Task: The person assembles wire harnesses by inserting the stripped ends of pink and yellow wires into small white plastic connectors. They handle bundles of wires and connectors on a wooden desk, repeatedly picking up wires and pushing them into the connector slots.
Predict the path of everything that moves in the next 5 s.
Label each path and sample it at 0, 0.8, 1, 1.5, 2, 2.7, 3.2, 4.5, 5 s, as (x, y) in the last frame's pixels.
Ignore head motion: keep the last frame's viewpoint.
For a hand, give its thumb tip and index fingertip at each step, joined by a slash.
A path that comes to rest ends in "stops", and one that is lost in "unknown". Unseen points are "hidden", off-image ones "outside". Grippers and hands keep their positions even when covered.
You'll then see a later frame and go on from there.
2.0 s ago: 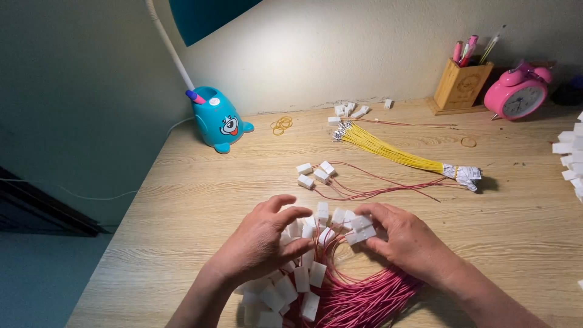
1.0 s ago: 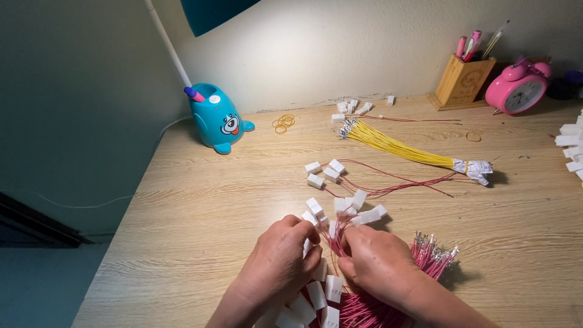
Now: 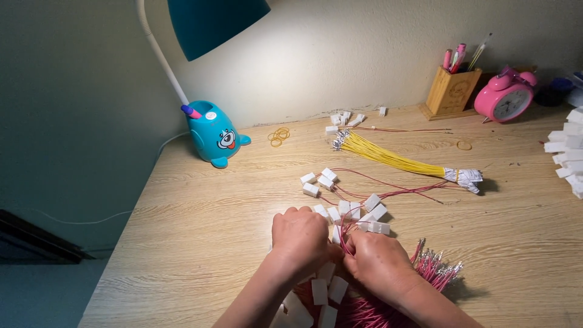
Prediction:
large bundle of pink wires with white connectors: (351, 312) (349, 313) (348, 312) (349, 317) (351, 317) (354, 318) (354, 318) (354, 318) (366, 311)
small bunch of pink wires with white connectors: (348, 242) (348, 244) (344, 245) (350, 247) (350, 247) (351, 246) (355, 249) (362, 259) (386, 243)
left hand: (341, 251)/(318, 239) (317, 246)/(312, 258) (308, 246)/(309, 256) (301, 252)/(295, 256) (314, 251)/(317, 252) (347, 241)/(349, 244) (348, 242)/(345, 245) (358, 242)/(345, 245) (382, 236)/(373, 236)
right hand: (346, 256)/(353, 255) (336, 255)/(354, 256) (325, 262)/(351, 249) (348, 260)/(361, 257) (349, 258)/(364, 268) (357, 272)/(363, 263) (353, 279)/(367, 269) (358, 269)/(376, 276) (390, 267)/(390, 264)

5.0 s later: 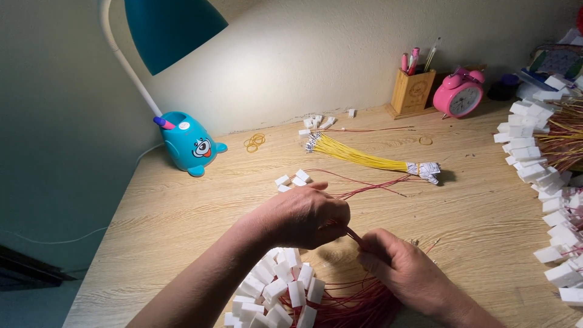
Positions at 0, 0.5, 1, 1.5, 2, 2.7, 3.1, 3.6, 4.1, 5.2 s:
large bundle of pink wires with white connectors: (339, 302) (340, 314) (349, 311) (352, 304) (355, 305) (357, 301) (357, 300) (356, 301) (359, 297) (350, 296)
small bunch of pink wires with white connectors: (352, 235) (360, 246) (359, 233) (348, 207) (340, 198) (338, 189) (343, 186) (379, 207) (355, 155) (366, 186)
left hand: (345, 229)/(337, 230) (357, 238)/(329, 236) (351, 227)/(329, 229) (339, 198)/(312, 207) (329, 187)/(307, 199) (328, 182)/(308, 193) (334, 180)/(318, 194) (381, 211)/(361, 213) (349, 152)/(334, 168) (361, 186)/(343, 194)
right hand: (358, 258)/(358, 256) (368, 280)/(365, 267) (387, 265)/(391, 233) (388, 259)/(410, 213) (405, 272)/(388, 256) (418, 285)/(400, 266) (411, 291)/(394, 279) (395, 293)/(380, 281) (390, 316)/(391, 294) (410, 226)/(412, 223)

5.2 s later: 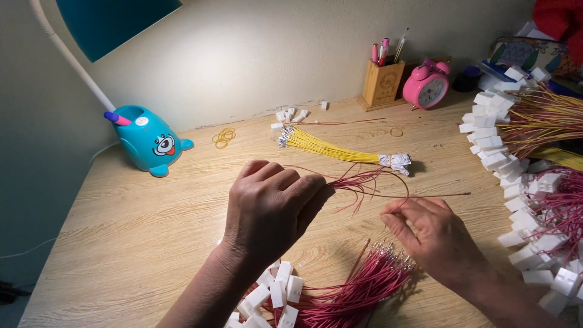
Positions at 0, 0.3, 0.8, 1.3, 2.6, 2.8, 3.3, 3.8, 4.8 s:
large bundle of pink wires with white connectors: (332, 302) (332, 302) (332, 302) (332, 302) (305, 327) (301, 326) outside (297, 327) (304, 327)
small bunch of pink wires with white connectors: (339, 184) (291, 167) (282, 157) (304, 197) (303, 205) stops
small bunch of pink wires with white connectors: hidden hidden hidden hidden (308, 292) (311, 279) (292, 288) (287, 270) (280, 267)
left hand: (335, 184)/(315, 193) (283, 163)/(262, 168) (252, 160)/(241, 159) (275, 198)/(269, 193) (276, 312)/(276, 295) (274, 315)/(269, 298) (273, 324)/(263, 309) outside/(261, 322) (263, 281)/(252, 287)
right hand: (384, 220)/(386, 217) (400, 189)/(398, 179) (316, 165)/(309, 175) (339, 199)/(336, 198) (315, 301)/(323, 298) (318, 280)/(327, 288) (288, 300)/(300, 290) (291, 276)/(299, 280) (281, 271)/(281, 284)

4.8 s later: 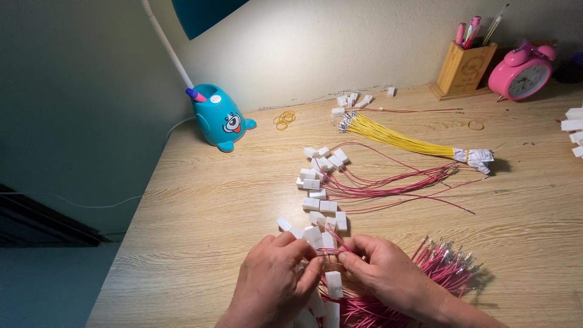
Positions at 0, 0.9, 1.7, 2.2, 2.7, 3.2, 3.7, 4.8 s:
large bundle of pink wires with white connectors: (360, 312) (360, 312) (359, 303) (371, 303) stops
small bunch of pink wires with white connectors: (339, 250) (337, 255) (353, 219) (350, 239) (365, 258) (376, 265) (376, 234) (379, 223)
left hand: (321, 260)/(310, 264) (336, 261)/(328, 256) (331, 280)/(323, 272) (358, 247)/(360, 216) (351, 254)/(343, 263) (364, 260)/(348, 273) (363, 235)/(345, 247) (365, 222)/(346, 229)
right hand: (339, 254)/(337, 266) (340, 264)/(350, 279) (358, 221)/(347, 231) (349, 241)/(364, 255) (397, 281)/(384, 274) (390, 277)/(384, 277) (399, 243)/(393, 248) (423, 238)/(413, 232)

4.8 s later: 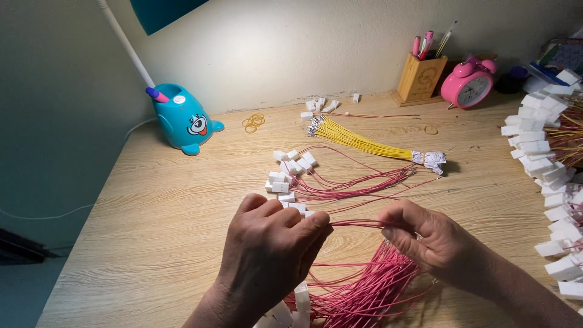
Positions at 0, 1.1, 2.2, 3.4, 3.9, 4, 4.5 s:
small bunch of pink wires with white connectors: (346, 223) (352, 270) (305, 221) (261, 97) (254, 111) (273, 125) (319, 165)
left hand: (332, 222)/(314, 231) (341, 247)/(325, 262) (292, 229)/(284, 220) (258, 101)/(263, 94) (256, 119)/(268, 116) (274, 131)/(287, 130) (324, 168)/(328, 177)
right hand: (388, 236)/(378, 231) (374, 285)/(380, 279) (390, 246)/(388, 242) (313, 230)/(301, 228) (344, 222)/(332, 220) (347, 213)/(335, 212) (337, 193)/(329, 196)

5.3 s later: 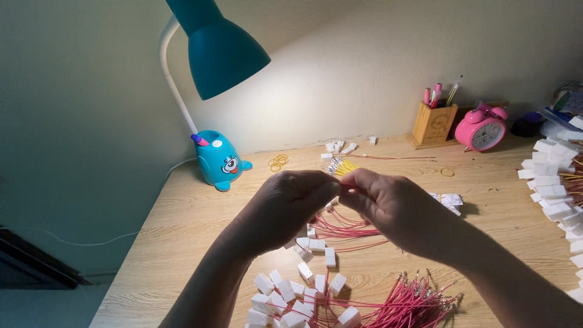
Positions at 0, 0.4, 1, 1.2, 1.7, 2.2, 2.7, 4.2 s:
large bundle of pink wires with white connectors: (351, 312) (351, 312) (351, 312) (351, 312) (351, 312) (358, 304) (349, 271) (349, 271)
small bunch of pink wires with white connectors: (341, 185) (332, 185) (353, 214) (359, 222) (369, 225) (369, 225) (369, 225) hidden
left hand: (335, 188)/(344, 200) (321, 215)/(328, 203) (340, 225)/(332, 206) (341, 228)/(335, 193) (305, 226)/(301, 209) (295, 314)/(291, 278) (323, 301)/(329, 286) unknown
right hand: (341, 202)/(336, 205) (348, 179)/(341, 184) (382, 216)/(370, 212) (381, 230)/(379, 221) (373, 287)/(365, 272) (409, 320)/(393, 309) (438, 302)/(427, 302) (346, 201)/(338, 195)

